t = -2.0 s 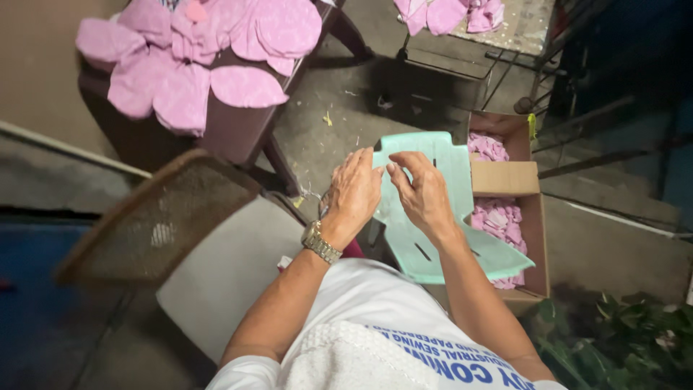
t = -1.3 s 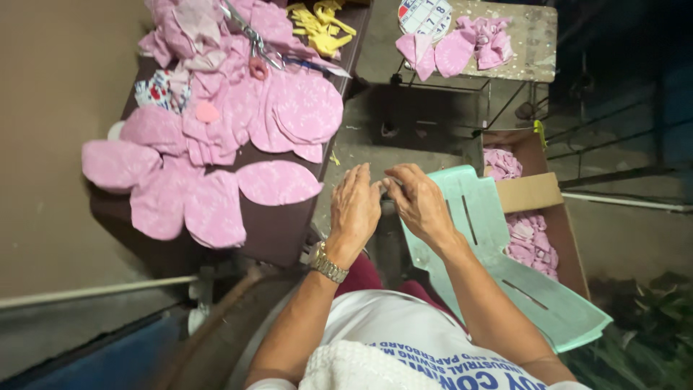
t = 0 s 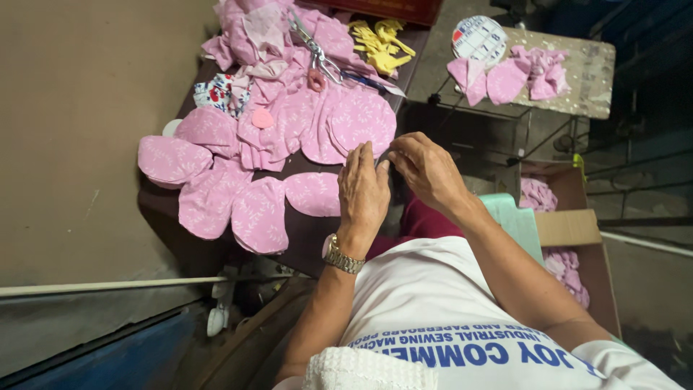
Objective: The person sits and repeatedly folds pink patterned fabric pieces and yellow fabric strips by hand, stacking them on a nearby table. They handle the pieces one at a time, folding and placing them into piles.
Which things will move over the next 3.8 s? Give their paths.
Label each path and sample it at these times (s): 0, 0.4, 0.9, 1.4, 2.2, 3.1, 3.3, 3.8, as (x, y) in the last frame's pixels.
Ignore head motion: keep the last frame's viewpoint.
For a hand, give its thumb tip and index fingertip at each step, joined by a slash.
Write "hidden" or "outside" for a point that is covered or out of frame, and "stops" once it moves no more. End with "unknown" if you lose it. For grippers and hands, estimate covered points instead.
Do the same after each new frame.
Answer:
round pink fabric piece with pale reverse: (362, 121) (362, 121) (362, 121) (362, 121) (362, 121) (362, 121) (348, 112) (346, 109)
left hand: (385, 163)/(367, 142) (395, 119)/(374, 100) (429, 73)/(410, 56) (426, 66)/(407, 48) (395, 82)/(379, 68) (390, 154)/(373, 151) (377, 161)/(365, 158) (356, 145)/(348, 143)
right hand: (393, 158)/(393, 147) (403, 112)/(402, 97) (437, 57)/(434, 44) (428, 46)/(425, 36) (389, 70)/(384, 59) (376, 133)/(369, 129) (356, 145)/(356, 138) (355, 134)/(351, 132)

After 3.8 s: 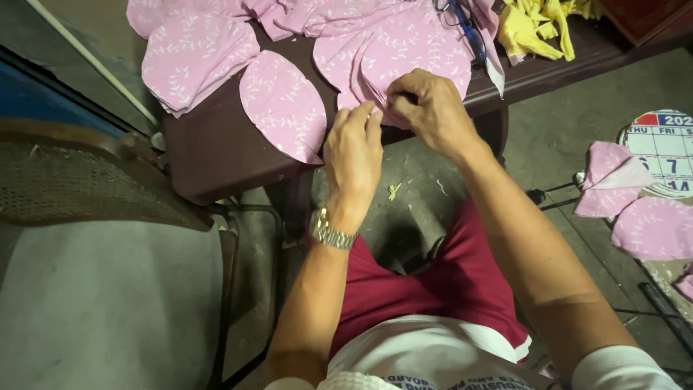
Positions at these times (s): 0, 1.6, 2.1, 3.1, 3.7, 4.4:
round pink fabric piece with pale reverse: (416, 56) (495, 37) (484, 195) (507, 267) stops
left hand: (376, 112)/(371, 102) (410, 58)/(409, 44) (476, 186)/(475, 178) (483, 228)/(470, 210) (570, 203)/(561, 183) (556, 209)/(547, 190)
right hand: (392, 100)/(391, 95) outside (520, 172)/(518, 166) outside (675, 156)/outside outside

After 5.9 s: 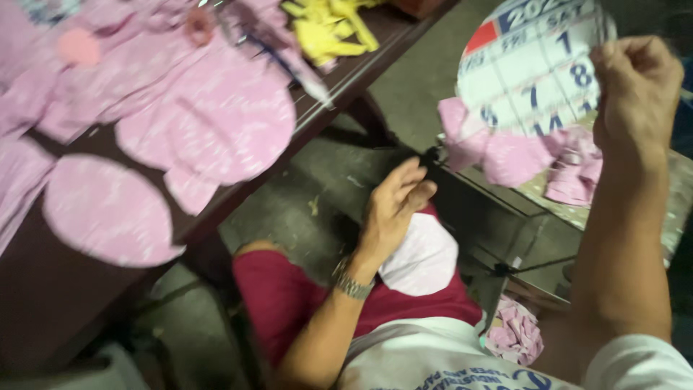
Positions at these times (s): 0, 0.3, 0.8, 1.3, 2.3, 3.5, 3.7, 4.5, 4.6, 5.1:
round pink fabric piece with pale reverse: (419, 256) (419, 256) (419, 256) (419, 256) (406, 246) (422, 236) (437, 206) (423, 197) (412, 198) (373, 213)
round pink fabric piece with pale reverse: hidden hidden hidden hidden hidden (421, 260) (428, 231) stops
round calendar paper cutout (1, 6, 7, 8): (535, 65) (392, 136) (207, 130) (199, 129) (219, 119) stops
left hand: (429, 187)/(417, 158) (358, 165)/(361, 152) (174, 133)/(131, 117) (229, 130)/(200, 112) (386, 227)/(384, 228) (404, 214)/(408, 213) (405, 229)/(400, 222) (398, 206)/(399, 196) (402, 206)/(404, 192) (365, 200)/(378, 193)
right hand: (606, 50)/(608, 59) (449, 93)/(456, 98) (252, 93)/(259, 76) (243, 126)/(240, 111) (418, 229)/(414, 218) (437, 212)/(434, 210) (470, 195)/(469, 194) (446, 188)/(446, 184) (428, 201)/(426, 197) (390, 216)/(386, 170)

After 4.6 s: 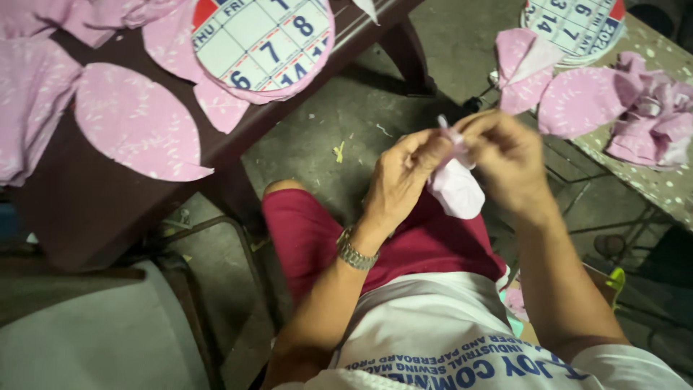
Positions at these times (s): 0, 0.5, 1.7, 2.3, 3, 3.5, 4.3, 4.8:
round pink fabric piece with pale reverse: (452, 141) (409, 151) outside (261, 60) (267, 60) (264, 53) stops
left hand: (441, 147)/(443, 137) (404, 135)/(417, 132) outside (209, 25)/(205, 36) (257, 50)/(223, 15) (313, 51)/(301, 24) (507, 153)/(506, 145) (515, 173)/(512, 164)
right hand: (469, 145)/(466, 142) (429, 154)/(430, 105) outside outside (288, 45)/(280, 30) (327, 56)/(319, 27) (562, 164)/(568, 146) (659, 155)/(671, 146)

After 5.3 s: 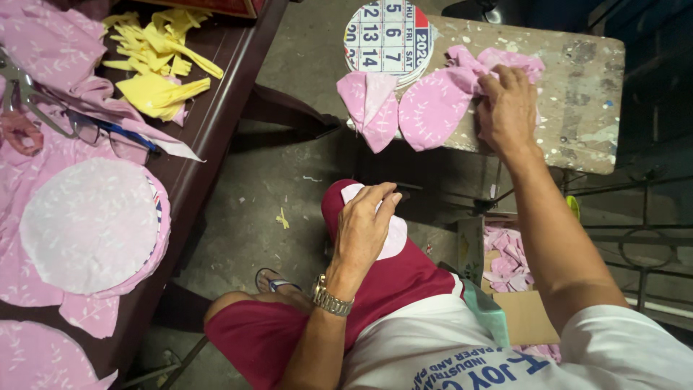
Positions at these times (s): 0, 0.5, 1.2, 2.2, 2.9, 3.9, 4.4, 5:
small pink patterned fabric scrap: hidden hidden hidden hidden (466, 71) (466, 36) (356, 131) (283, 181)
left hand: (396, 195)/(393, 184) (396, 199)/(393, 187) (394, 203)/(391, 191) (395, 199)/(393, 188) (392, 200)/(388, 188) (392, 200)/(389, 189) (359, 139)/(359, 136) (286, 191)/(281, 176)
right hand: (484, 104)/(481, 77) (448, 111)/(468, 108) (472, 68)/(477, 60) (440, 100)/(442, 93) (462, 74)/(462, 64) (465, 40)/(474, 32) (375, 145)/(368, 125) (311, 193)/(305, 185)

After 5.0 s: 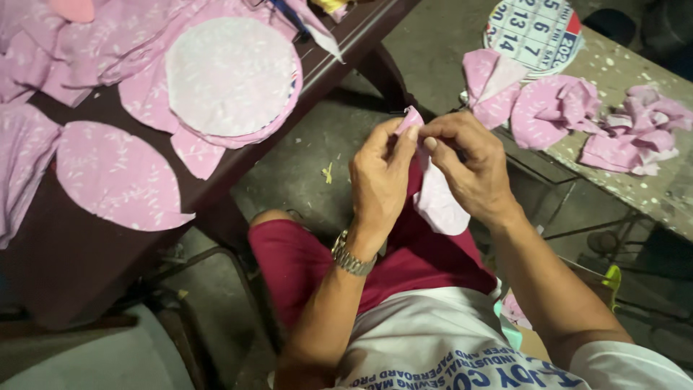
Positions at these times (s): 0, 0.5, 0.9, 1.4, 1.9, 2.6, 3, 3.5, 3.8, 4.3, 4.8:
small pink patterned fabric scrap: (412, 124) (382, 128) (375, 133) (366, 137) (232, 203) (211, 224) (252, 163) (238, 105) (237, 110) (243, 112) (245, 117)
small pink rectangular fabric scrap: hidden hidden hidden (361, 147) (297, 187) (253, 289) stops
left hand: (414, 132)/(411, 119) (385, 147)/(382, 137) (375, 153)/(372, 144) (370, 152)/(370, 147) (219, 212)/(218, 209) (185, 222)/(185, 213) (245, 162)/(228, 143) (222, 106)/(221, 99) (221, 115)/(215, 114) (222, 116)/(214, 123) (213, 121)/(193, 121)
right hand: (430, 145)/(427, 135) (397, 143)/(393, 135) (390, 147)/(391, 142) (385, 146)/(380, 144) (334, 164)/(334, 167) (277, 241)/(285, 241) (277, 179)/(275, 171) (263, 86)/(265, 89) (260, 91)/(264, 91) (268, 89)/(271, 86) (272, 69)/(274, 57)

